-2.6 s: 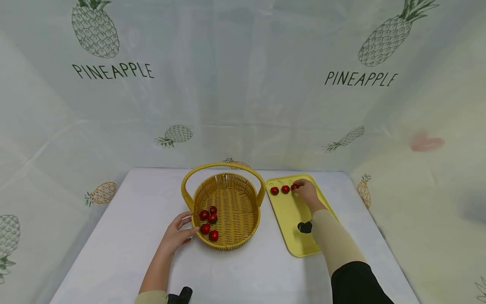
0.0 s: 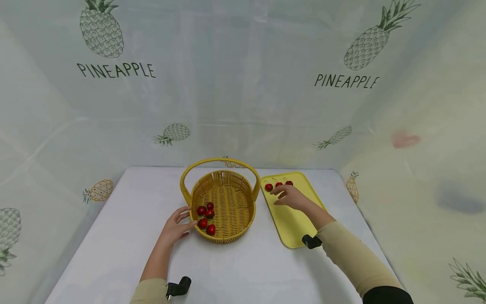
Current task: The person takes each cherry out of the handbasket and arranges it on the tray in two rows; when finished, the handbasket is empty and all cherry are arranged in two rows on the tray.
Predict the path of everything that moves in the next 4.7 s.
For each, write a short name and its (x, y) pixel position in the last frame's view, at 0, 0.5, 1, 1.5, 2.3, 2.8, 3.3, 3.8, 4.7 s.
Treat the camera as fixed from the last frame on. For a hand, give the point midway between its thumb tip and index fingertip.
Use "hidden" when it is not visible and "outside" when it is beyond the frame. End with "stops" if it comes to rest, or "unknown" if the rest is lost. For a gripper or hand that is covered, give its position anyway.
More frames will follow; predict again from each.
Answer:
right hand: (275, 200) (264, 211) (250, 216) (234, 218) (217, 226) (213, 229) (210, 233) (209, 233) (213, 236)

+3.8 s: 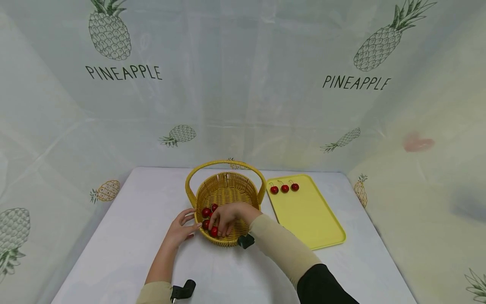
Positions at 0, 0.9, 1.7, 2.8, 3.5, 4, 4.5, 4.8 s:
red cherry: (215, 231) (217, 233) (216, 234) (229, 223) (247, 214) (262, 212) (279, 211) (286, 210)
right hand: (213, 235) (218, 239) (215, 239) (227, 228) (245, 219) (260, 218) (277, 218) (286, 216)

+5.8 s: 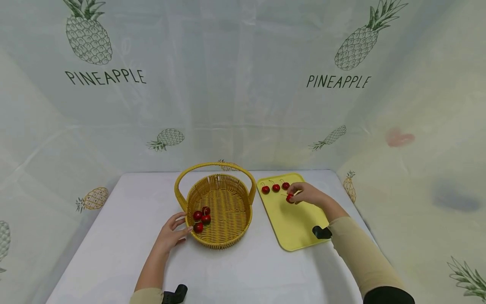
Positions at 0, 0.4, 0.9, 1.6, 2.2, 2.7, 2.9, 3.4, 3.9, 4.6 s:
red cherry: (290, 198) (290, 193) (291, 189) (297, 185) stops
right hand: (291, 199) (292, 195) (294, 189) (299, 187) stops

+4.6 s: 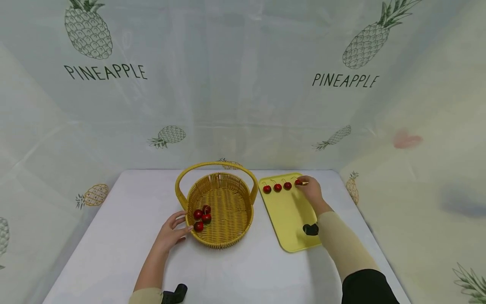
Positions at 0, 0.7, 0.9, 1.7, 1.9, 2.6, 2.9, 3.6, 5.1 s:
right hand: (300, 184) (285, 196) (281, 199) (257, 215) (250, 218) (227, 225) (220, 223) (209, 224) (203, 225)

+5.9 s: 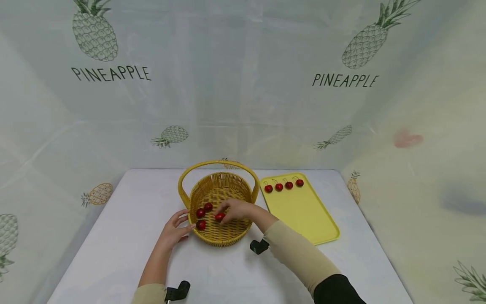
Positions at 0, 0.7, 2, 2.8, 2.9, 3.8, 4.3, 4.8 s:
red cherry: (220, 217) (237, 217) (269, 212) (275, 205) (275, 204) (273, 201) stops
right hand: (218, 223) (235, 224) (268, 217) (275, 208) (275, 207) stops

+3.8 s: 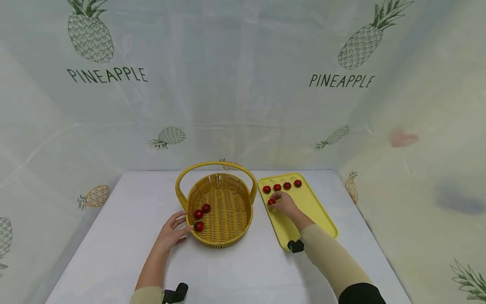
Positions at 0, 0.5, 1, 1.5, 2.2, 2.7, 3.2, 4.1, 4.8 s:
right hand: (271, 205) (271, 205) (271, 206) (272, 205) (272, 205) (274, 205) (265, 212) (230, 223) (211, 231)

